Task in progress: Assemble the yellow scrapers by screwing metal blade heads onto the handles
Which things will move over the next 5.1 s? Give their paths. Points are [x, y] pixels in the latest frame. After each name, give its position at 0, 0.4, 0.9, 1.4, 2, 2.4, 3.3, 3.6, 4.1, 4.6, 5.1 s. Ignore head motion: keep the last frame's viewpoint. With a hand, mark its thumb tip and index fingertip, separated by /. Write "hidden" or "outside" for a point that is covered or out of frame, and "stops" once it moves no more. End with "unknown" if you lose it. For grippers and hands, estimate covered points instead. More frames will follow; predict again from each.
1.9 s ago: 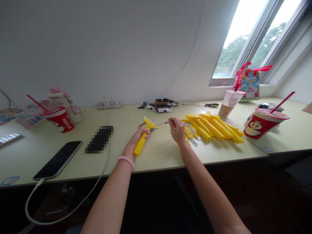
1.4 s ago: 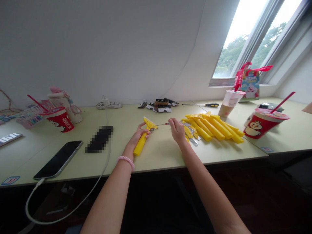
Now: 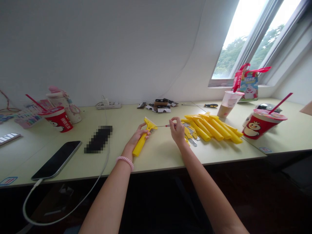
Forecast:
right hand: [171, 121]/[171, 121] [170, 122]/[170, 122] [171, 122]/[170, 122] [169, 122]/[169, 123] [167, 123]/[169, 125] [166, 123]/[170, 126] stops

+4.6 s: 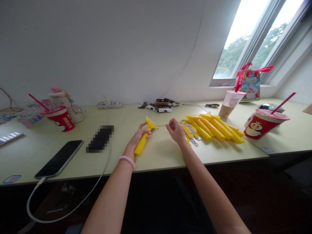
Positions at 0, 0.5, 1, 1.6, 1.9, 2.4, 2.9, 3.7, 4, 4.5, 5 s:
small clear and red screwdriver: [166, 125] [166, 126] [184, 114] [173, 115] [167, 118] [159, 126] [163, 122] [161, 121] [160, 121] [163, 117] [162, 121]
left hand: [150, 131]/[148, 122] [150, 131]/[148, 122] [149, 130]/[147, 121] [149, 130]/[146, 121] [149, 130]/[146, 120] [149, 129]/[146, 120] [150, 130]/[148, 121] [153, 134]/[154, 124] [153, 134]/[154, 124] [150, 130]/[148, 121] [150, 130]/[148, 121]
right hand: [167, 124]/[169, 126] [167, 124]/[169, 128] [185, 116]/[182, 115] [174, 115]/[170, 120] [163, 120]/[164, 122] [158, 128]/[158, 127] [161, 124]/[160, 126] [156, 123]/[156, 124] [156, 124]/[158, 125] [165, 119]/[165, 119] [165, 120]/[164, 121]

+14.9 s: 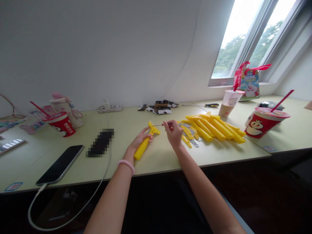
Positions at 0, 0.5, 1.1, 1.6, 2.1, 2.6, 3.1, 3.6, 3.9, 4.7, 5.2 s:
yellow scraper: [145, 142] [146, 142] [145, 141] [144, 140] [147, 142] [146, 141] [143, 140] [137, 130] [137, 129] [164, 141] [162, 137]
small clear and red screwdriver: [162, 124] [162, 124] [167, 121] [166, 127] [168, 131] stops
black and white cardboard blade sleeve: hidden hidden hidden [164, 111] [164, 110] [164, 108] [162, 111] [150, 135] [145, 136] [151, 131] [152, 132]
left hand: [151, 135]/[152, 126] [152, 135]/[151, 126] [151, 134]/[150, 125] [149, 132]/[149, 125] [151, 132]/[151, 126] [151, 132]/[150, 127] [148, 130]/[149, 125] [133, 126]/[134, 121] [135, 124]/[136, 121] [142, 124]/[150, 124] [152, 132]/[153, 127]
right hand: [165, 124]/[166, 125] [163, 125]/[163, 124] [168, 121]/[167, 120] [166, 132]/[165, 131] [165, 114]/[171, 109] [167, 113]/[170, 111] [168, 112]/[167, 110] [159, 133]/[159, 133] [154, 134]/[153, 133] [159, 129]/[158, 127] [158, 131]/[158, 121]

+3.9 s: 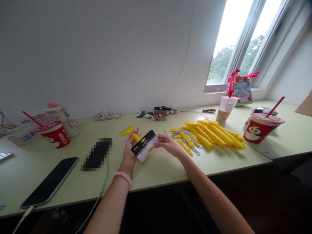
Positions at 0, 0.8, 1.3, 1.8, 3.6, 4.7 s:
yellow scraper: [136, 138] [165, 150] [163, 145] [161, 138] [132, 125] [129, 124]
black and white cardboard blade sleeve: [145, 146] [151, 140] [152, 141] [150, 137] [121, 127] [119, 127]
unfolded cardboard sleeve with brown inside: [160, 114] [160, 114] [160, 114] [160, 114] [161, 114] [165, 121]
left hand: [134, 133]/[135, 129] [141, 133]/[150, 132] [152, 141]/[152, 135] [148, 138]/[145, 131] [119, 129]/[120, 128] [118, 129]/[116, 128]
right hand: [154, 143]/[153, 142] [159, 137]/[158, 135] [159, 140]/[158, 128] [162, 142]/[160, 134] [162, 116]/[163, 117] [168, 113]/[172, 114]

